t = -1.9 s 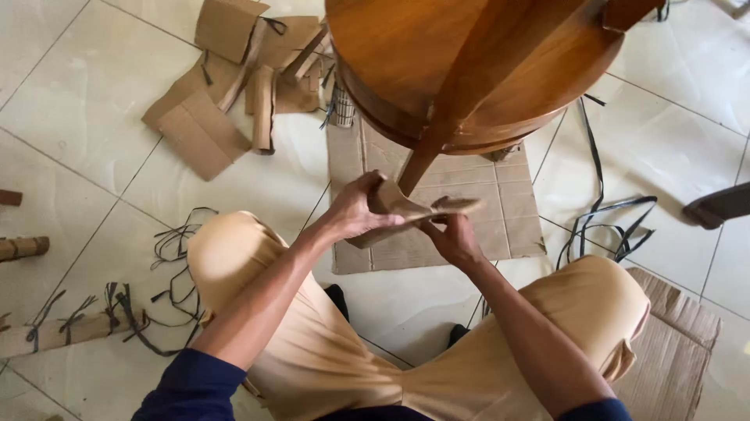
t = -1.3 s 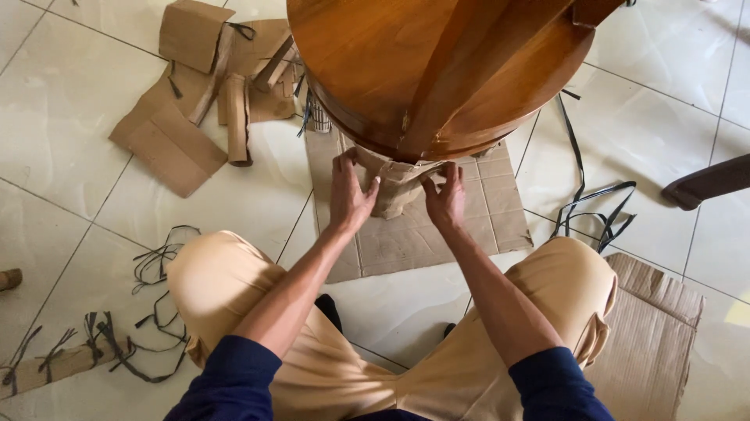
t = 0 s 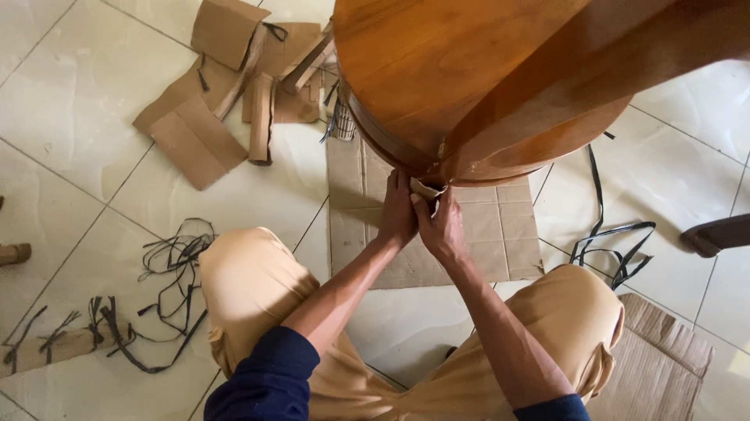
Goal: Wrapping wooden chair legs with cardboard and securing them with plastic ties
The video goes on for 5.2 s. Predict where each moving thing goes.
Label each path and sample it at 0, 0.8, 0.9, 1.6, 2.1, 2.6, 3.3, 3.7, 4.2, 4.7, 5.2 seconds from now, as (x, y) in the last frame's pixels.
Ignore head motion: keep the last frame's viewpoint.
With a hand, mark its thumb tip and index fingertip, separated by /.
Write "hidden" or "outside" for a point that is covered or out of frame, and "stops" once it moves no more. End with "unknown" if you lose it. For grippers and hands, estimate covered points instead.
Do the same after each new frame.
brown cardboard wrapping sheet: (427, 195) (424, 191) (426, 189) (426, 191) (424, 193) (424, 194) (434, 185) (430, 187) (438, 188) (448, 174) (443, 164)
left hand: (424, 200)/(412, 165) (425, 193)/(409, 173) (422, 197)/(408, 167) (444, 196)/(407, 153) (441, 200)/(414, 167) (432, 201)/(418, 174) (421, 199)/(425, 183) (427, 205)/(411, 184) (430, 213)/(412, 187) (422, 276)/(427, 241) (210, 298)/(208, 293)
right hand: (413, 199)/(431, 184) (417, 197)/(449, 173) (416, 198)/(444, 177) (421, 205)/(438, 185) (413, 206)/(437, 180) (415, 204)/(432, 187) (403, 181)/(422, 166) (404, 183)/(416, 175) (408, 186)/(419, 175) (500, 150)/(472, 146) (451, 159)/(440, 153)

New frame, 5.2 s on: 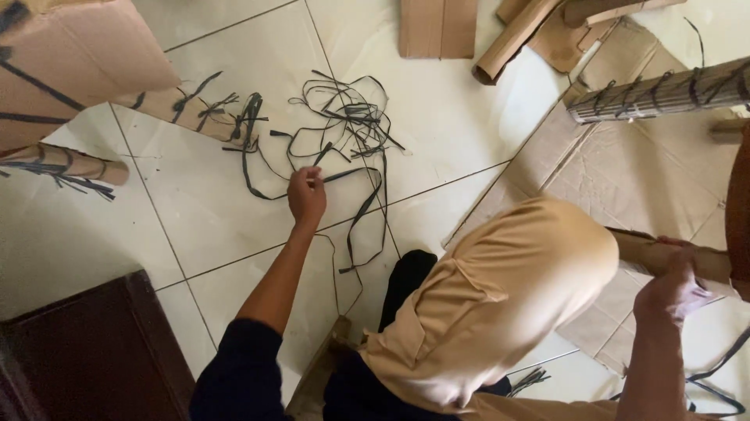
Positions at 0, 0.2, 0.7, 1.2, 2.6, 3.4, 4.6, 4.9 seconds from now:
brown cardboard wrapping sheet: (656, 256) (664, 254) (652, 270) (594, 257) (625, 289) (589, 257) (644, 263) (644, 263)
long black plastic strap: (340, 175) (340, 175) (340, 175) (340, 175) (340, 175) (323, 232) outside outside
left hand: (319, 177)/(320, 171) (325, 164)/(322, 167) (390, 216)/(384, 220) (350, 92)/(352, 103) (285, 311)/(289, 311) (307, 239)/(314, 230) outside (488, 217)/(499, 202)
right hand: (671, 260)/(667, 247) (673, 259)/(678, 249) (668, 269)/(665, 257) (610, 239)/(624, 236) (659, 284)/(665, 282) (624, 268)/(623, 261) outside (747, 337)/outside

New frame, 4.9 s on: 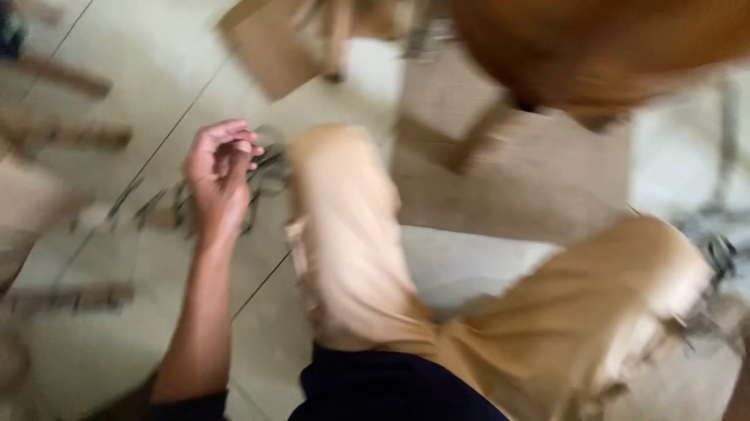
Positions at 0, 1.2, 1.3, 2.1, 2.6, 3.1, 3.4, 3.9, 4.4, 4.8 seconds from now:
brown cardboard wrapping sheet: (483, 134) (483, 134) (483, 134) (483, 134) (478, 81) (458, 97) (461, 91) (452, 93) (453, 90) (465, 77)
long black plastic strap: (715, 251) (564, 173) stops
short black plastic tie: hidden hidden (178, 185) (459, 134) (477, 126) (477, 114) (476, 123) (473, 141) (467, 142) (465, 140)
left hand: (249, 145)/(247, 129) (192, 208)/(180, 201) (173, 177)/(160, 165) (463, 116)/(465, 119) (449, 87)/(436, 52) (437, 104)/(442, 72) (454, 94)/(445, 45) (454, 93)/(442, 62) (461, 97)/(442, 69) (459, 104)/(448, 82)

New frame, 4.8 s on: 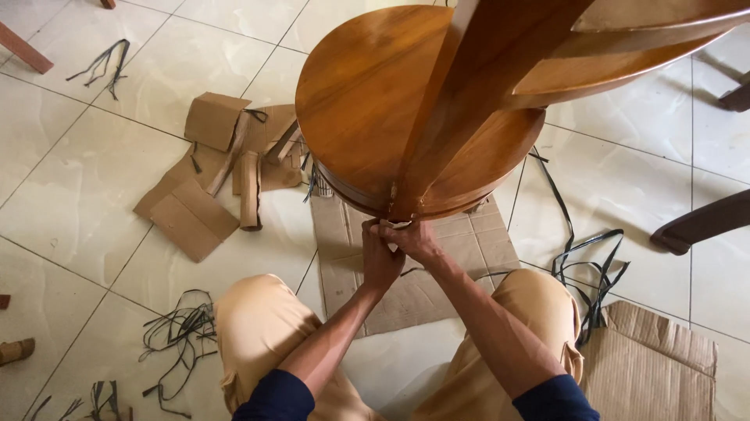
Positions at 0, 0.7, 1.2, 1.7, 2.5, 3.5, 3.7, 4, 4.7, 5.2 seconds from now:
brown cardboard wrapping sheet: (396, 236) (389, 237) (393, 247) (386, 249) stops
short black plastic tie: (414, 267) (414, 267) (422, 270) (407, 249) (394, 237) stops
left hand: (402, 239)/(389, 226) (388, 233)/(389, 214) (381, 231)/(384, 218) (369, 215)/(364, 208) (367, 216)/(365, 215) (371, 219)/(374, 221) (373, 217)/(376, 218) (367, 221)/(370, 221) (373, 217)/(377, 208) (367, 218)/(369, 213)
right hand: (372, 231)/(386, 217) (379, 228)/(387, 219) (380, 229)/(391, 214) (382, 229)/(387, 214) (374, 229)/(385, 215) (395, 237)/(398, 222) stops

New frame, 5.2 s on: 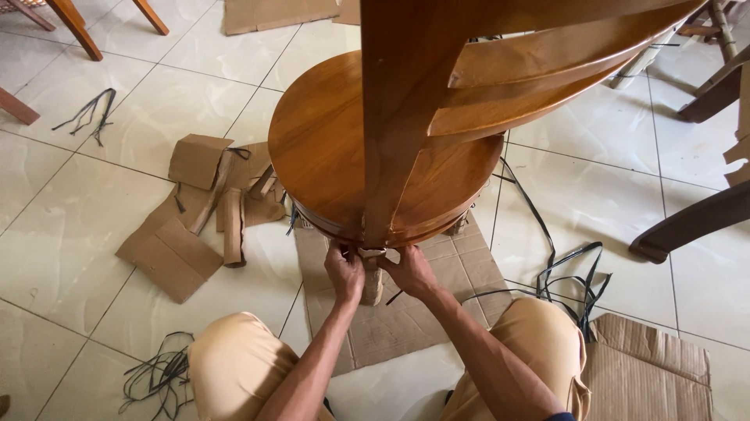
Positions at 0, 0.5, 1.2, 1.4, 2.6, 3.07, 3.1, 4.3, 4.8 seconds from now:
short black plastic tie: (375, 260) (361, 257) (368, 261) (369, 265) (356, 265) (366, 267) stops
left hand: (351, 244)/(353, 239) (354, 256)/(355, 256) (367, 263)/(369, 263) (366, 267)/(369, 264) (354, 275)/(353, 276) (373, 280)/(370, 287) (375, 281)/(370, 287) (370, 270)/(369, 264) (362, 264)/(363, 260)
right hand: (377, 263)/(382, 243) (379, 258)/(387, 250) (382, 269)/(380, 269) (369, 278)/(372, 275) (368, 265)/(370, 266) (369, 260)/(367, 260) (370, 260)/(366, 259) (373, 271)/(374, 273) (375, 271)/(370, 270)

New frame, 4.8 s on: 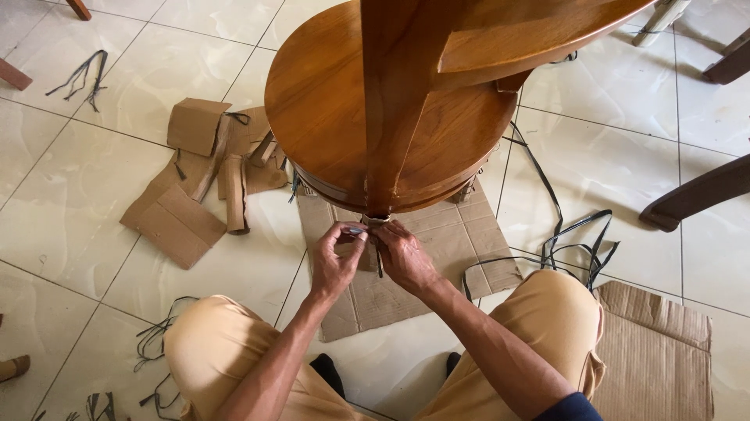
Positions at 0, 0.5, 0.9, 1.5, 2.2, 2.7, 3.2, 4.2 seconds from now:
left hand: (364, 234)/(364, 230) (355, 234)/(350, 237) (365, 233)/(355, 229) (366, 236)/(365, 237) (366, 239)/(364, 239) (363, 238)/(361, 237) (351, 231)/(361, 231) (363, 237)/(364, 238)

